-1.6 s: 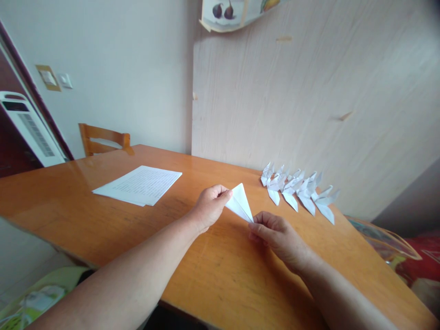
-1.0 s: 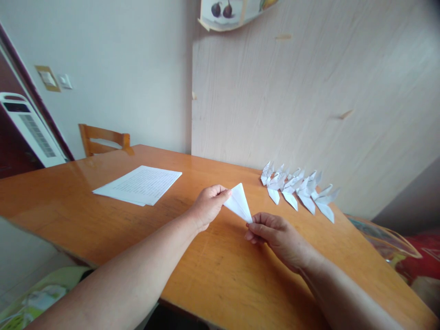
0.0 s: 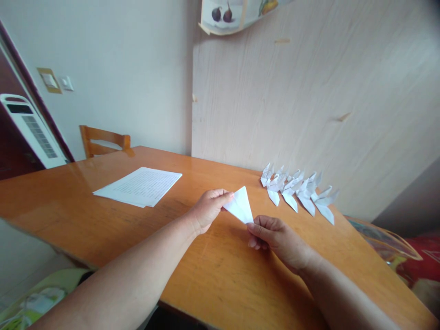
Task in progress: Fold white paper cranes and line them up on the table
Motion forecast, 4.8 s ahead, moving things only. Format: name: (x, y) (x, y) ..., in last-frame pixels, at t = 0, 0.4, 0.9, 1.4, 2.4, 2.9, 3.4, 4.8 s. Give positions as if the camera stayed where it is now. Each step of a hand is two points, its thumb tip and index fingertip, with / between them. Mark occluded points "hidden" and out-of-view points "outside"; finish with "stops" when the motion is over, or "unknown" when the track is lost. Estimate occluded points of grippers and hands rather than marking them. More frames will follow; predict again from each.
white folded paper: (240, 205) (240, 206) (241, 204) (239, 207) (245, 237) (246, 243) (246, 246) (254, 244)
left hand: (235, 194)/(232, 203) (236, 191)/(234, 202) (235, 192)/(235, 201) (232, 189)/(237, 196) (237, 215)/(242, 213) (234, 224)/(243, 223) (240, 226)/(246, 228) (231, 236)/(245, 235)
right hand: (248, 225)/(255, 240) (248, 224)/(254, 240) (251, 223)/(257, 237) (252, 225)/(257, 238) (250, 231)/(252, 215) (257, 238)/(243, 223) (258, 233)/(252, 232) (280, 251)/(262, 244)

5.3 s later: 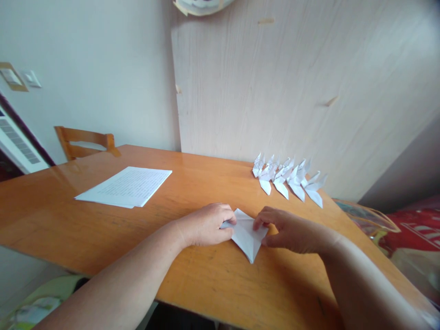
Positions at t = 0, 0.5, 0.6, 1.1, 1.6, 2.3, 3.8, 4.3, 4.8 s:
white folded paper: (247, 235) (248, 233) (247, 231) (244, 222) (244, 231) (238, 231) (241, 223) (242, 225) (243, 227)
left hand: (231, 231)/(237, 229) (239, 239)/(240, 236) (239, 232)/(240, 236) (238, 214)/(238, 221) (240, 226)/(240, 219) (231, 217)/(235, 221) (224, 196)/(225, 203) (229, 214)/(233, 215) (233, 216)/(235, 216)
right hand: (269, 240)/(256, 235) (267, 237)/(255, 231) (265, 234)/(254, 230) (260, 225)/(252, 226) (257, 215)/(255, 224) (253, 224)/(243, 216) (251, 217)/(251, 221) stops

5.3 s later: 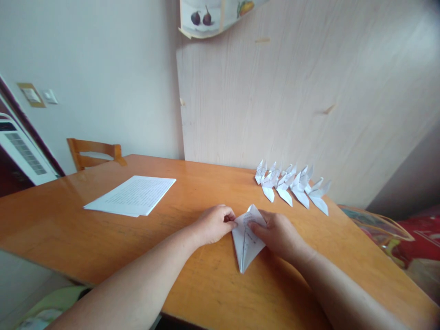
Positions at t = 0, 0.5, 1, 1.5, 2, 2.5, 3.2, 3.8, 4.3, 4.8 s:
left hand: (236, 224)/(234, 225) (235, 226)/(235, 226) (235, 226)/(235, 226) (236, 227)/(235, 226) (235, 227)/(234, 225) (234, 226)/(236, 224) (237, 226)/(240, 226) stops
right hand: (252, 224)/(253, 229) (250, 218)/(248, 219) (267, 207)/(265, 212) (270, 234)/(266, 234) (262, 231)/(260, 231) (257, 215)/(264, 226) (253, 210)/(260, 208) (256, 207)/(261, 208) (265, 203)/(265, 205) (268, 231)/(266, 230)

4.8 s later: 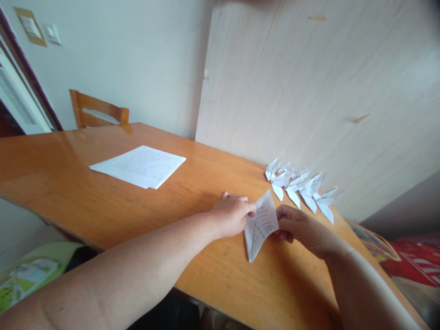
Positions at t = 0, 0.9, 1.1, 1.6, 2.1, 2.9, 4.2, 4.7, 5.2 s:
left hand: (247, 217)/(252, 219) (246, 217)/(252, 219) (259, 225)/(253, 220) (254, 237)/(256, 222) (244, 220)/(254, 219) (252, 218)/(262, 216) (253, 211)/(259, 208) (252, 213)/(258, 209) (248, 218)/(259, 213)
right hand: (279, 227)/(276, 226) (264, 218)/(269, 219) (264, 218)/(269, 219) (269, 216)/(262, 203) (275, 222)/(275, 221) (266, 235)/(279, 244) (268, 233)/(262, 231) (269, 232)/(264, 233) (263, 242)/(267, 250)

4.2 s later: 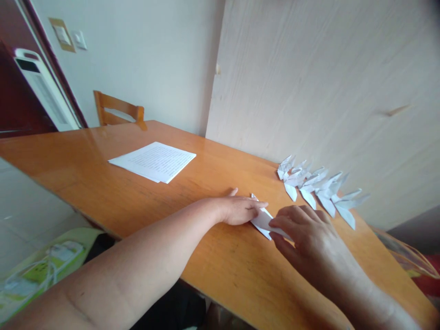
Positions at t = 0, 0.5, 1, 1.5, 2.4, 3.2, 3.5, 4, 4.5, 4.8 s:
white folded paper: (263, 221) (264, 222) (265, 224) (269, 229) stops
left hand: (263, 209)/(270, 207) (262, 211)/(269, 207) (258, 217)/(269, 212) (259, 220)/(270, 217) (264, 230)/(270, 222) (269, 239)/(275, 225) (269, 242)/(274, 224) (266, 242)/(273, 222) (269, 248)/(274, 223) (271, 252)/(274, 223)
right hand: (279, 233)/(272, 231) (280, 232)/(275, 233) (273, 242)/(277, 251) (281, 228)/(278, 234) (282, 238)/(277, 236) (282, 253)/(283, 255) (279, 253)/(284, 254) (278, 257)/(284, 255) (282, 263)/(284, 258) (279, 243)/(287, 248)

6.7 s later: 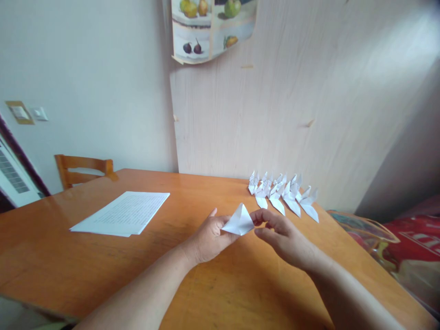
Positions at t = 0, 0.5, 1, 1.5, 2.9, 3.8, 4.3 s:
white folded paper: (239, 222) (240, 225) (239, 223) (240, 217) (242, 260) stops
left hand: (245, 232)/(250, 231) (244, 234)/(248, 233) (243, 232)/(246, 232) (242, 229)/(243, 232) (235, 247)/(236, 240) (235, 248)/(239, 252) (235, 249)/(237, 255)
right hand: (257, 230)/(250, 228) (256, 233)/(251, 230) (253, 229)/(252, 232) (251, 228)/(254, 235) (253, 248)/(259, 248) (252, 248)/(244, 252) (253, 235)/(252, 240)

